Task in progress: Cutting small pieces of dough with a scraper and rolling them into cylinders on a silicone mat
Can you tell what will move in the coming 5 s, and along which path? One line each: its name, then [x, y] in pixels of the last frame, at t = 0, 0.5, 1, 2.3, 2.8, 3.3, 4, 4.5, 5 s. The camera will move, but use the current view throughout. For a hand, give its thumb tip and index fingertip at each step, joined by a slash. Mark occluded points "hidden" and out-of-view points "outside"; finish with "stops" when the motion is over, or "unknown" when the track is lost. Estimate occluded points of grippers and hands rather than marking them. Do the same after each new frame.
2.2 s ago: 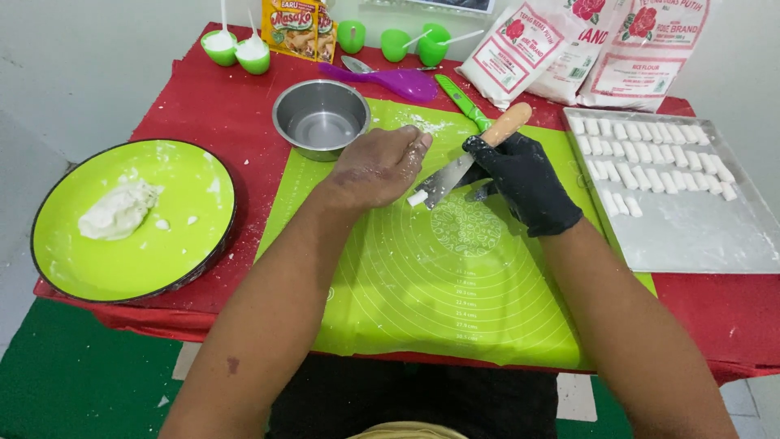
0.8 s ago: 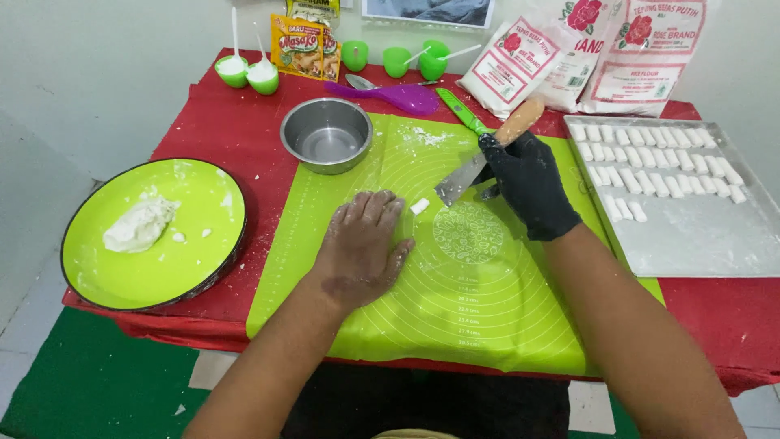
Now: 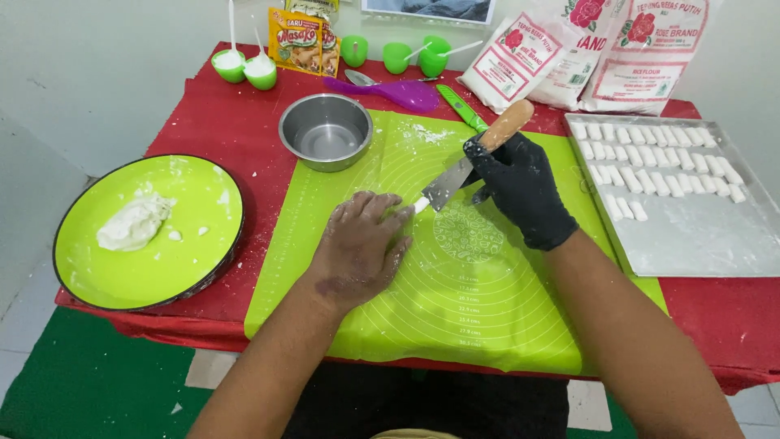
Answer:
metal scraper with wooden handle: [478, 151] [483, 150] [480, 151] [507, 150] [469, 155] [466, 156] [496, 156] [482, 187] [456, 178]
left hand: [405, 238]/[409, 214] [404, 235]/[407, 219] [404, 236]/[408, 219] [402, 236]/[402, 214] [402, 236]/[405, 216] [403, 222]/[409, 206] [397, 216]/[405, 202] [374, 249]/[364, 212] [368, 246]/[361, 215]
right hand: [467, 147]/[471, 152] [469, 144]/[475, 152] [467, 143]/[473, 153] [502, 128]/[506, 152] [461, 147]/[465, 158] [456, 152]/[459, 155] [476, 145]/[483, 163] [467, 172]/[481, 163] [438, 240]/[408, 226]

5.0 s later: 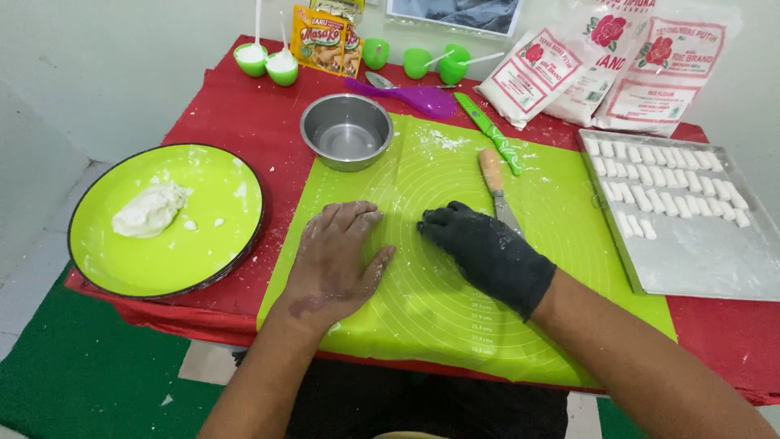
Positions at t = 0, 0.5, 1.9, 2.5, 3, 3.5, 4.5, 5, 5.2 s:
metal scraper with wooden handle: [498, 198] [498, 198] [498, 198] [498, 198] [498, 198] [498, 198] [498, 198] [514, 198] [523, 189]
green plate with black rim: [166, 219] [166, 219] [166, 219] [166, 219] [166, 219] [166, 219] [237, 218] [400, 253] [411, 252]
small white dough cylinder: [443, 210] [455, 204] [462, 204] [449, 219] [404, 255] [352, 259] [258, 265] [399, 294] [410, 291]
large white dough lump: [150, 210] [150, 210] [150, 210] [150, 210] [150, 210] [170, 206] [210, 197] [377, 227] [390, 228]
left hand: [386, 250]/[379, 219] [385, 251]/[378, 221] [387, 256]/[381, 223] [388, 251]/[387, 219] [408, 262]/[409, 243] [206, 221]/[199, 182] [137, 194]/[136, 185] [324, 207]/[334, 206] [342, 210]/[347, 210]
right hand: [453, 248]/[423, 232] [452, 214]/[452, 197] [448, 215]/[448, 196] [434, 223]/[429, 216] [412, 280]/[411, 246] [426, 249]/[437, 209] [503, 162]/[500, 138] [508, 203]/[504, 173] [519, 189]/[519, 164]

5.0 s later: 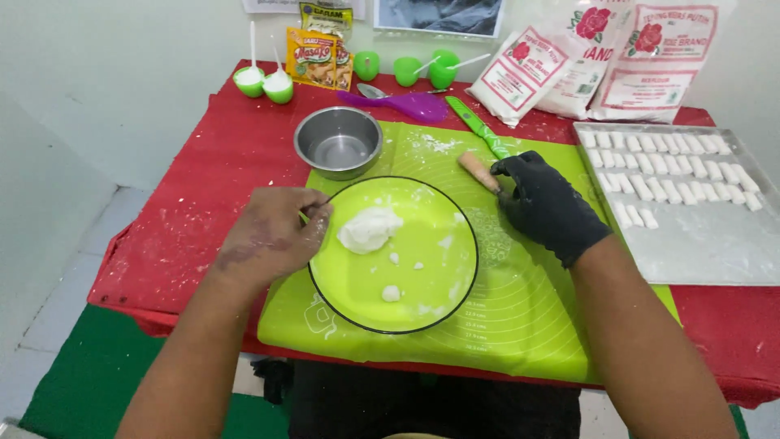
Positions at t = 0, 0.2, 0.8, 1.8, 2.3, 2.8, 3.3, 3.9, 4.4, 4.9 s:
small irregular dough piece: hidden hidden hidden hidden hidden [407, 192] [399, 197] [396, 201] [386, 206] [369, 206]
left hand: [317, 213]/[328, 211] [335, 215]/[341, 214] [358, 195]/[355, 192] [371, 196]/[393, 194] [365, 195]/[388, 194] [365, 197]/[387, 191] [385, 207]/[391, 181] [389, 210]/[389, 186] [388, 213]/[389, 198] [387, 210]/[394, 201]
right hand: [502, 198]/[496, 169] [512, 184]/[510, 159] [413, 237]/[396, 206] [384, 219]/[392, 214] [388, 214]/[388, 211] [403, 196]/[395, 184] [398, 208]/[397, 187] [403, 212]/[397, 194] [398, 215]/[396, 202] [421, 186]/[412, 179]

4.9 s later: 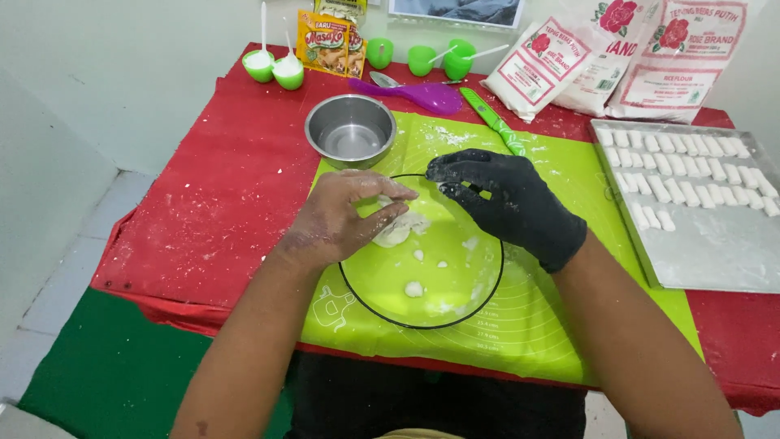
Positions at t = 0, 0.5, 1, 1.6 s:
small dough scrap: [420, 224] [432, 224] [425, 250] [440, 235]
left hand: [404, 205]/[412, 196] [392, 190]/[405, 191] [394, 192]/[404, 193] [400, 193]/[406, 188]
right hand: [439, 181]/[431, 173] [439, 230]/[428, 220] [413, 264]/[410, 247] [440, 224]/[418, 228]

